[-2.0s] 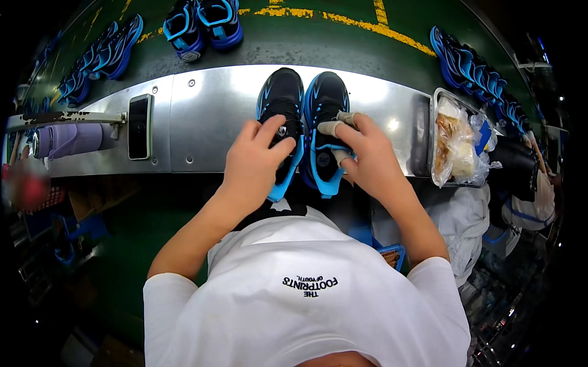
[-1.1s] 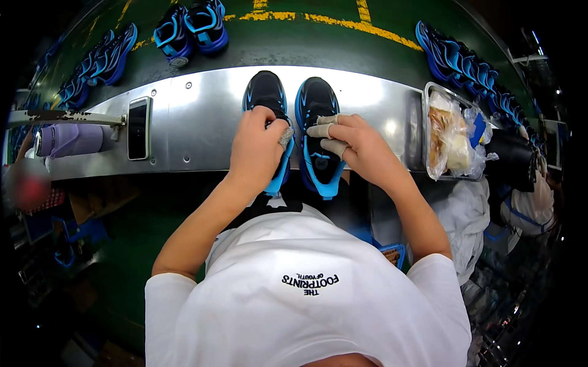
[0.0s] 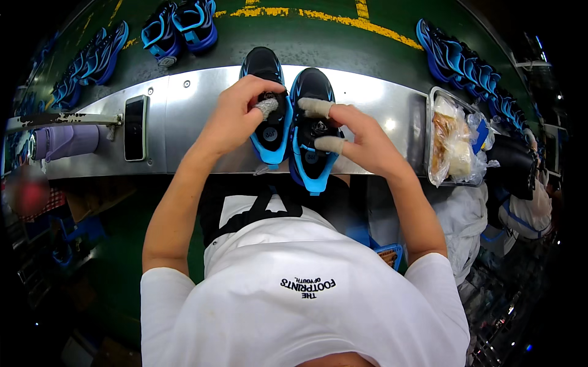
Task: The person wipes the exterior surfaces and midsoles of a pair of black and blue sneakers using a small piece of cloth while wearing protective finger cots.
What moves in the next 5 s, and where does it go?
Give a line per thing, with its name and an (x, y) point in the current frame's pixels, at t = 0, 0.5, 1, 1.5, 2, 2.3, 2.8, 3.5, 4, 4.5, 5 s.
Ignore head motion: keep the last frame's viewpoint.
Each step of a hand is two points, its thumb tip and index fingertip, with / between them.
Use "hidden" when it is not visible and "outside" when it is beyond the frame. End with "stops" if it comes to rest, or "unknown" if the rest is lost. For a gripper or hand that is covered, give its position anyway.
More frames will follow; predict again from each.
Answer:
black and blue sneaker: (313, 128) (313, 129) (313, 131) (316, 135) (319, 136) stops
left hand: (262, 109)/(281, 88) (261, 109)/(279, 80) (266, 109)/(278, 79) (264, 103)/(277, 79) (320, 167)/(330, 164) (321, 168)/(331, 164) (321, 169)/(331, 164) (281, 122)/(281, 104) (268, 107)/(278, 86) (258, 103)/(266, 79) (270, 114)/(275, 88)
right hand: (318, 141)/(310, 118) (315, 142)/(304, 114) (317, 148)/(305, 117) (315, 151)/(305, 115) (323, 153)/(310, 118) (324, 148)/(314, 119) (322, 154)/(314, 127) (345, 128)/(348, 98) (346, 121)/(340, 102) (346, 117)/(339, 100) (340, 119)/(332, 104)

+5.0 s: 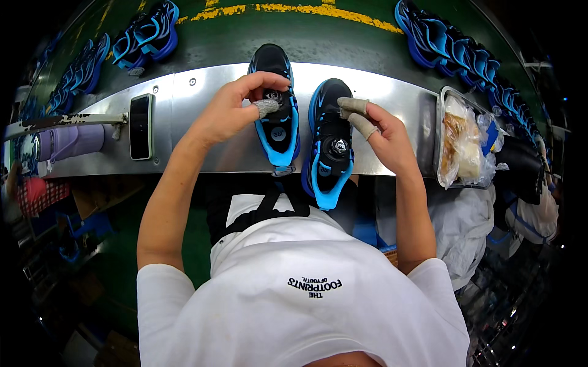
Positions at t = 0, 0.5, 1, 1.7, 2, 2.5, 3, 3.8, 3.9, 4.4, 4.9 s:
black and blue sneaker: (275, 104) (271, 105) (267, 108) (295, 121) (230, 23) (181, 23) stops
black and blue sneaker: (331, 141) (329, 144) (329, 144) (338, 143) (277, 35) (216, 16) stops
black and blue sneaker: (416, 34) (416, 34) (416, 34) (416, 34) (416, 34) (405, 28) (281, 104) (289, 111) (290, 110) stops
black and blue sneaker: (435, 39) (435, 39) (435, 39) (435, 39) (435, 39) (429, 33) (340, 108) (339, 121) (341, 122) (348, 134) (354, 126)
left hand: (277, 115)/(282, 88) (269, 107)/(277, 84) (300, 173)/(305, 151) (318, 180)/(312, 176) (259, 34)/(248, 42) (226, 72)/(233, 67) (269, 124)/(259, 93) (282, 141)/(302, 112) (294, 150)/(309, 116) (294, 116)/(305, 103) (296, 118)/(304, 103)
right hand: (350, 120)/(341, 104) (320, 100)/(309, 82) (271, 106)/(258, 78) (359, 132)/(352, 115) (404, 86)/(408, 65) (406, 51)/(418, 44) (305, 183)/(301, 159) (342, 143)/(331, 120) (337, 154)/(325, 129) (346, 134)/(336, 115) (346, 131)/(336, 115)

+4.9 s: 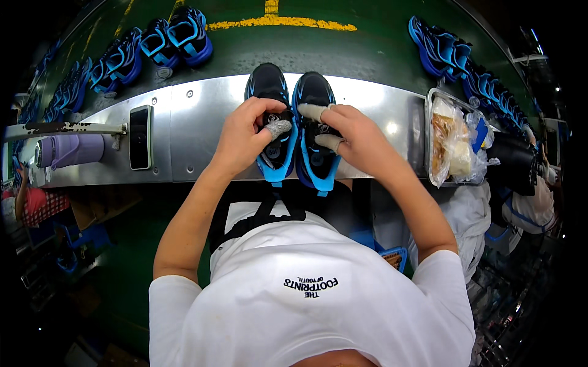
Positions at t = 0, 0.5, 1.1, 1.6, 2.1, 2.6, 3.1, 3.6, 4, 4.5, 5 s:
black and blue sneaker: (316, 130) (320, 133) (323, 134) (331, 139) (336, 140) (340, 141) (337, 140) (344, 142) (345, 140) (350, 141) (350, 140)
left hand: (275, 128)/(282, 113) (269, 127)/(285, 106) (263, 126)/(279, 102) (277, 131)/(295, 109) (288, 122)/(293, 101) (345, 171)/(351, 174) (335, 159)/(337, 155) (340, 145)/(346, 160) (333, 169)/(343, 166) (347, 166)/(353, 163) (347, 165)/(354, 162)
right hand: (324, 138)/(313, 122) (324, 136)/(306, 122) (328, 139)/(313, 113) (330, 153)/(313, 124) (335, 148)/(319, 118) (335, 159)/(321, 129) (335, 112)/(325, 96) (343, 113)/(332, 100) (356, 125)/(343, 107) (352, 153)/(342, 126) (352, 153)/(341, 125)

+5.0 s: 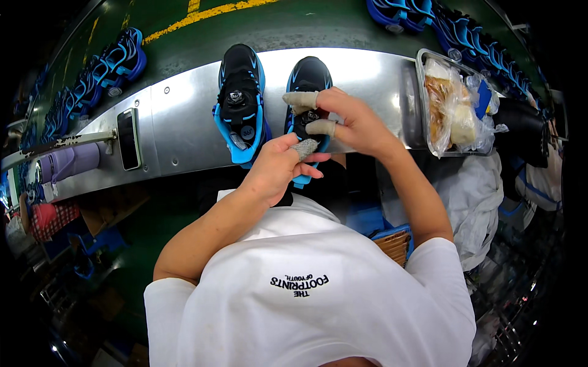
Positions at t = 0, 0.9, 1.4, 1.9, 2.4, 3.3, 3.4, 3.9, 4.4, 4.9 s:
left hand: (310, 145)/(320, 141) (308, 141)/(316, 143) (313, 145)/(324, 137) (243, 109)/(246, 83) (246, 115)/(253, 88) (246, 112)/(258, 93) (246, 107)/(246, 91) (222, 93)/(228, 93) (255, 110)/(245, 102) (246, 132)/(256, 136)
right hand: (312, 131)/(293, 102) (315, 126)/(294, 96) (307, 126)/(305, 104) (272, 61)/(273, 43) (253, 62)/(249, 45) (254, 64)/(248, 46) (255, 63)/(248, 45) (258, 90)/(253, 62) (261, 120)/(251, 86) (253, 113)/(232, 85)

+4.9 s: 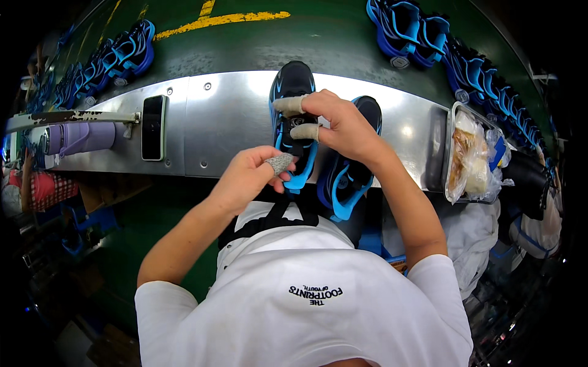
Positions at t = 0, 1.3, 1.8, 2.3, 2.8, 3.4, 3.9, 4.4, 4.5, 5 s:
black and blue sneaker: (294, 124) (232, 24) (208, 28) stops
black and blue sneaker: (352, 158) (277, 27) (243, 21) stops
black and blue sneaker: (393, 28) (393, 28) (354, 47) (298, 121) (301, 122) (312, 128) stops
black and blue sneaker: (430, 39) (424, 34) (390, 76) (343, 136) (344, 137) (346, 143) stops
left hand: (286, 159)/(294, 164) (265, 20)/(250, 33) (280, 94)/(275, 72) (286, 118)/(301, 84) (292, 133)/(311, 113) (306, 152)/(325, 128) (297, 135)/(317, 120) (305, 121)/(319, 109) (305, 122)/(314, 110) (304, 130)/(320, 117)
right hand: (297, 141)/(279, 106) (399, 57)/(406, 33) (352, 75)/(367, 70) (355, 151)/(356, 126) (355, 149)/(348, 124) (337, 168)/(338, 142) (335, 167)/(345, 130) (352, 151)/(345, 135) (348, 153)/(341, 134) (353, 179)/(349, 137)

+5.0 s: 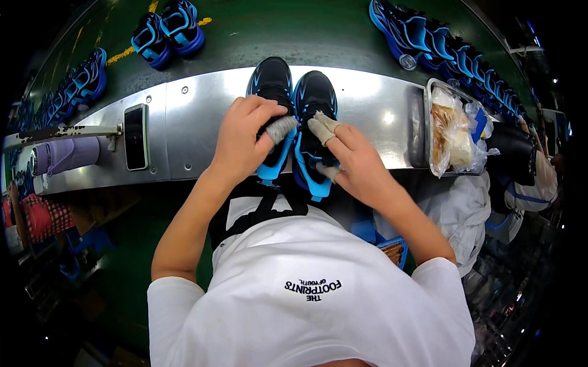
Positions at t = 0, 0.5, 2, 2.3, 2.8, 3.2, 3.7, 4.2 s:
left hand: (266, 126)/(280, 109) (261, 132)/(283, 105) (272, 122)/(283, 101) (276, 125)/(292, 103) (265, 118)/(280, 93) (272, 121)/(286, 96) (269, 122)/(284, 102) (270, 119)/(279, 92)
right hand: (325, 169)/(313, 126) (320, 147)/(312, 120) (327, 142)/(319, 119) (324, 138)/(320, 117) (325, 146)/(319, 125) (319, 146)/(315, 126) (324, 141)/(319, 118) (325, 139)/(325, 121)

